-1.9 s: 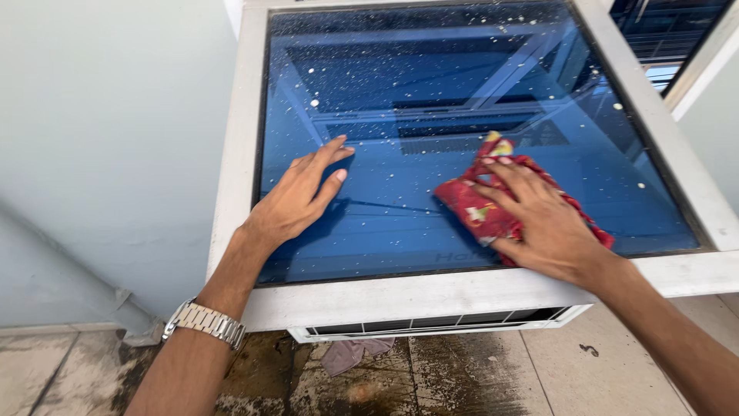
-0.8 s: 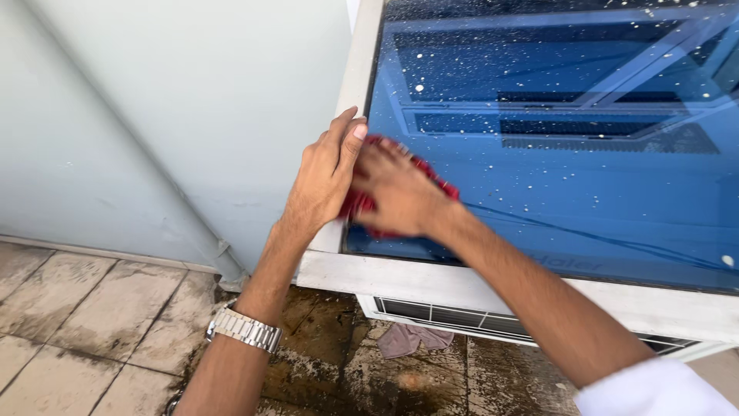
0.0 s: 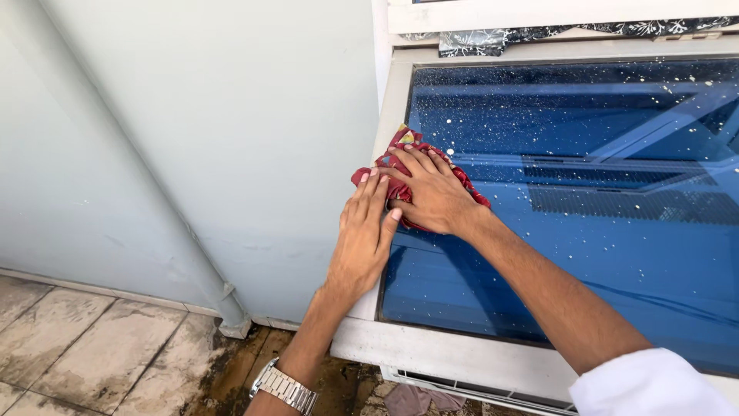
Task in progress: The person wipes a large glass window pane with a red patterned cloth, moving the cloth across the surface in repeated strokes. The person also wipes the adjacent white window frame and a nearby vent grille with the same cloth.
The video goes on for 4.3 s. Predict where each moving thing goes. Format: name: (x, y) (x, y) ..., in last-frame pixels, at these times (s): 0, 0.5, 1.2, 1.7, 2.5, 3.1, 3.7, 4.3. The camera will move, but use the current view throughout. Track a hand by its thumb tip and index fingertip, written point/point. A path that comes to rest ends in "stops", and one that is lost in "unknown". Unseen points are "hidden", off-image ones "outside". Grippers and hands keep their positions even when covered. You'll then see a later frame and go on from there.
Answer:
red patterned cloth: (416, 180) (419, 180) (425, 119) (544, 101) (698, 102) (684, 108) outside outside
left hand: (395, 209)/(381, 173) (422, 184)/(397, 143) (441, 172)/(400, 133) (463, 122)/(431, 90) (534, 107)/(511, 79) (620, 115)/(608, 87) (635, 142)/(619, 116) (727, 227)/(687, 181)
right hand: (389, 200)/(379, 162) (398, 206)/(389, 159) (403, 138)/(404, 106) (513, 106)/(528, 73) (656, 99)/(690, 67) (656, 115)/(672, 80) outside outside

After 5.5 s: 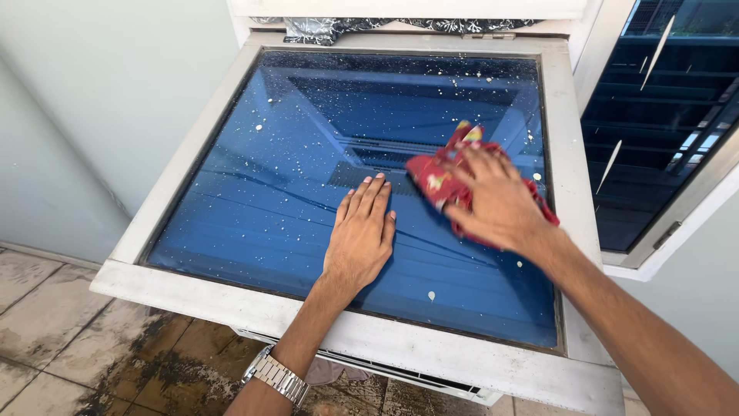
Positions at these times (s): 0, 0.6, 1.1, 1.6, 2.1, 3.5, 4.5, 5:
red patterned cloth: (473, 185) (450, 160) (395, 173) (304, 217) (292, 162) (221, 136) (149, 267) (257, 187)
left hand: (393, 213)/(385, 181) (371, 215)/(373, 178) (276, 187)/(279, 155) (239, 171)/(249, 148) (211, 183)/(217, 154) (151, 161)/(134, 125) (154, 189)/(163, 161) (148, 183)/(156, 149)
right hand: (442, 209)/(446, 159) (419, 180)/(432, 134) (376, 199)/(379, 150) (296, 257)/(281, 210) (265, 185)/(279, 145) (201, 155)/(201, 124) (133, 311)/(121, 288) (227, 216)/(233, 172)

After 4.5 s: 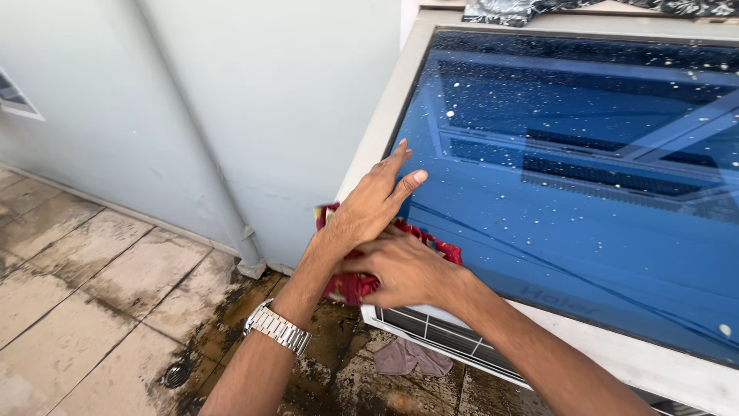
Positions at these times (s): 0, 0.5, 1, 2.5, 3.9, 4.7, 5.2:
red patterned cloth: (375, 254) (495, 179) (508, 150) outside outside outside outside
left hand: (423, 173)/(397, 141) (415, 166)/(396, 128) (466, 161)/(437, 116) outside outside outside outside
right hand: (365, 301)/(344, 273) (458, 207)/(459, 160) (475, 168)/(483, 125) outside outside outside outside

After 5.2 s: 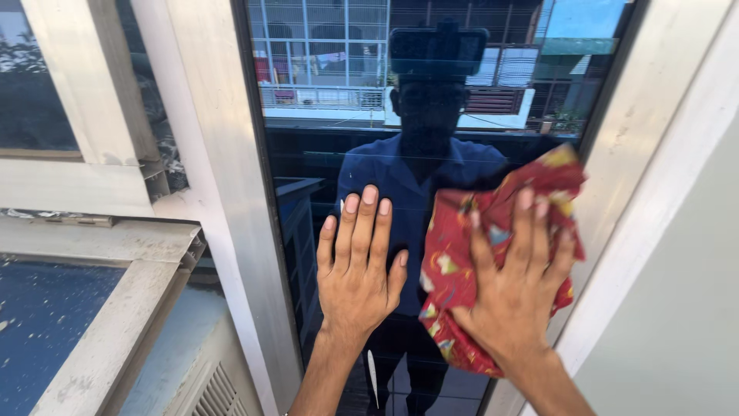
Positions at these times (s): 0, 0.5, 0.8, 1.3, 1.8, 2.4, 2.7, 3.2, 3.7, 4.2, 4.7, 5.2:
red patterned cloth: (499, 254) (553, 236) (546, 256) (546, 300) (540, 305) (477, 231) (500, 244) (432, 278) (459, 324) (402, 278) (392, 151) (407, 263)
left hand: (401, 248)/(384, 203) (448, 214)/(441, 163) (456, 216)/(484, 171) (481, 239)/(495, 191) (465, 242)/(484, 192) (402, 240)/(377, 196) (401, 235)/(390, 194) (362, 260)/(322, 208) (509, 393)/(413, 271) (429, 293)/(393, 244) (471, 168)/(417, 94) (448, 279)/(448, 224)
right hand: (435, 276)/(474, 208) (503, 220)/(569, 172) (502, 239)/(556, 185) (491, 293)/(542, 245) (488, 291)/(531, 251) (423, 240)/(443, 182) (456, 249)/(483, 179) (408, 284)/(391, 255) (485, 298)/(446, 264) (473, 297)/(471, 239) (560, 255)/(554, 218) (569, 223)/(564, 197)

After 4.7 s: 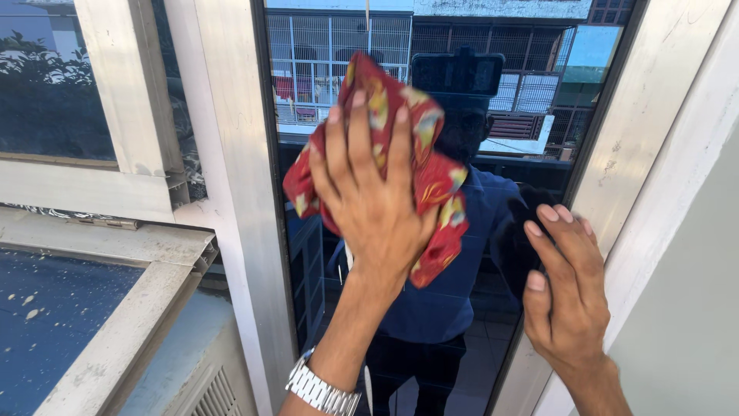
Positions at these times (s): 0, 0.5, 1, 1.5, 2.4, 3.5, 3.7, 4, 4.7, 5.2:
red patterned cloth: (379, 168) (395, 274) (485, 219) (321, 198) (267, 224) (281, 302) (284, 203) (285, 346) (276, 299) (336, 228)
left hand: (454, 183)/(400, 115) (435, 290)/(433, 236) (512, 238)/(533, 192) (348, 191)/(339, 150) (297, 208)/(238, 167) (337, 301)/(287, 257) (346, 221)/(292, 168) (329, 338)/(282, 305) (317, 298)/(275, 254) (385, 245)/(346, 187)
right hand: (536, 267)/(531, 231) (545, 235)/(540, 211) (564, 249)/(569, 204) (444, 256)/(457, 212) (418, 268)/(422, 225) (398, 284)/(396, 240) (396, 283)/(394, 238) (402, 284)/(393, 239) (400, 285)/(390, 238) (430, 287)/(422, 247)

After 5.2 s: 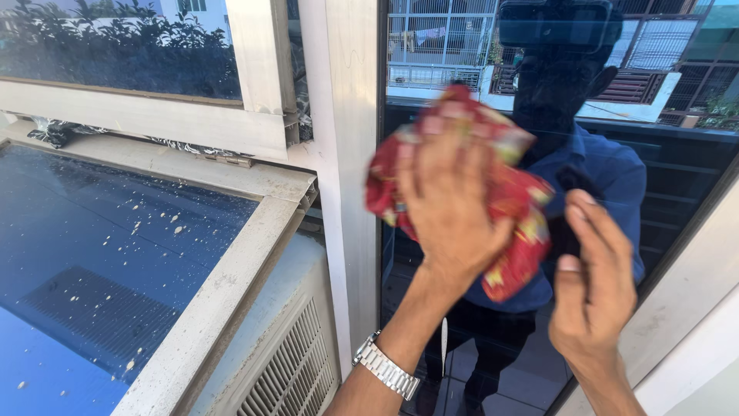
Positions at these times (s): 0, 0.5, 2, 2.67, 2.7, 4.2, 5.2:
red patterned cloth: (460, 187) (427, 238) (394, 223) (439, 205) (439, 207) (472, 210) (666, 253)
left hand: (509, 210)/(479, 144) (457, 234)/(443, 202) (444, 233)/(393, 191) (484, 220)/(458, 180) (489, 216)/(465, 176) (503, 218)/(475, 168) (700, 265)/outside
right hand: (569, 257)/(568, 214) (533, 247)/(554, 199) (477, 267)/(463, 262) (502, 273)/(489, 249) (503, 274)/(493, 250) (559, 287)/(552, 252) outside

